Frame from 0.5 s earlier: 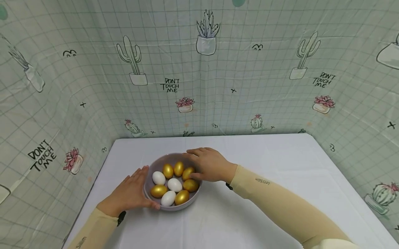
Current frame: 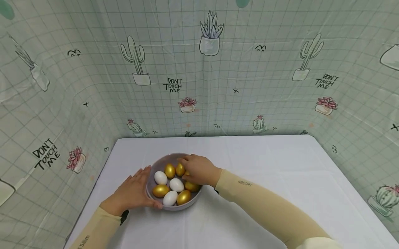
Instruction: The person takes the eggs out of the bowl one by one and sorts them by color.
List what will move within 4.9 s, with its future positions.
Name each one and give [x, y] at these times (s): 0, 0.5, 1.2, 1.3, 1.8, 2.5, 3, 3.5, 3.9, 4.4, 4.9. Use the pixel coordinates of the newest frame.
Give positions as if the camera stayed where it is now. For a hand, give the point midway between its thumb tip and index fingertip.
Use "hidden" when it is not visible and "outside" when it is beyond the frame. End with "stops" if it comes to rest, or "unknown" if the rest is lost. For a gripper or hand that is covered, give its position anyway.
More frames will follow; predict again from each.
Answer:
golden egg: [180, 169] [179, 171] [178, 171] [178, 171] [178, 170] [177, 163] [197, 143] [216, 150] [217, 157] stops
right hand: [182, 168] [181, 172] [180, 171] [180, 172] [180, 171] [178, 162] [197, 143] [216, 150] [219, 155] stops

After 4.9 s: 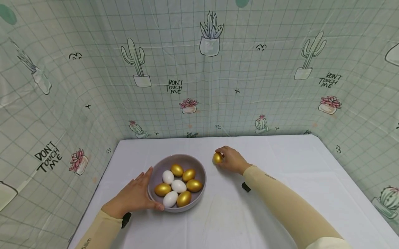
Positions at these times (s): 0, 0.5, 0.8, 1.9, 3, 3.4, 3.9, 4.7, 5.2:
golden egg: [177, 170] [177, 170] [177, 170] [177, 170] [175, 173] [175, 173] [175, 173] [175, 165] [197, 148]
right hand: [218, 157] [217, 158] [219, 155] [186, 158] [177, 172] [176, 172] [177, 173] [176, 164] [197, 147]

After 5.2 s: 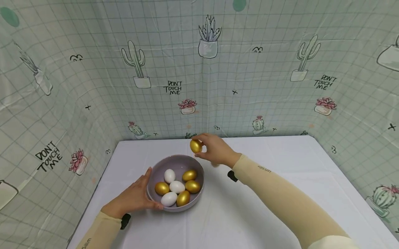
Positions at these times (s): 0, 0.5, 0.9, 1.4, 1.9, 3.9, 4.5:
golden egg: [196, 146] [224, 146] [230, 153] [228, 158] [227, 158] hidden [225, 158]
right hand: [196, 147] [223, 147] [229, 153] [228, 156] [227, 156] [211, 146] [187, 161]

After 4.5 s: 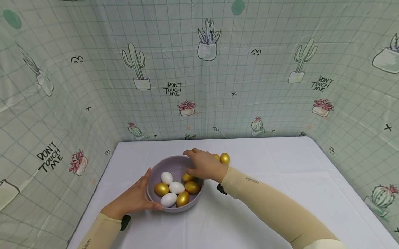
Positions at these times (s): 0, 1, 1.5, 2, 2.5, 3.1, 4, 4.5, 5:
golden egg: [188, 176] [183, 178] [180, 178] [179, 177] [178, 177] [177, 174] [203, 148] [228, 146] [234, 151]
right hand: [187, 162] [185, 174] [184, 177] [182, 176] [181, 176] [179, 172] [203, 148] [228, 145] [235, 151]

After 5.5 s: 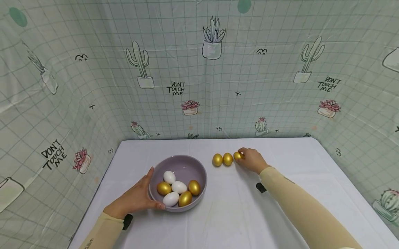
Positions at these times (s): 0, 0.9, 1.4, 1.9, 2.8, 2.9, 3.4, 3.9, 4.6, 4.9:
right hand: [239, 154] [239, 155] [240, 153] [231, 145] [191, 173] [189, 176] [192, 182] [193, 186] stops

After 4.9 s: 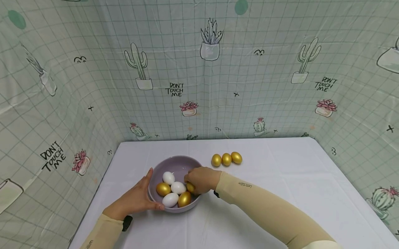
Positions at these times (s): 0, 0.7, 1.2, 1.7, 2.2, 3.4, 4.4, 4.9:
golden egg: [190, 187] [188, 181] [193, 163] [211, 151] [229, 148] [247, 157] stops
right hand: [193, 187] [189, 178] [193, 164] [211, 151] [229, 148] [246, 154] stops

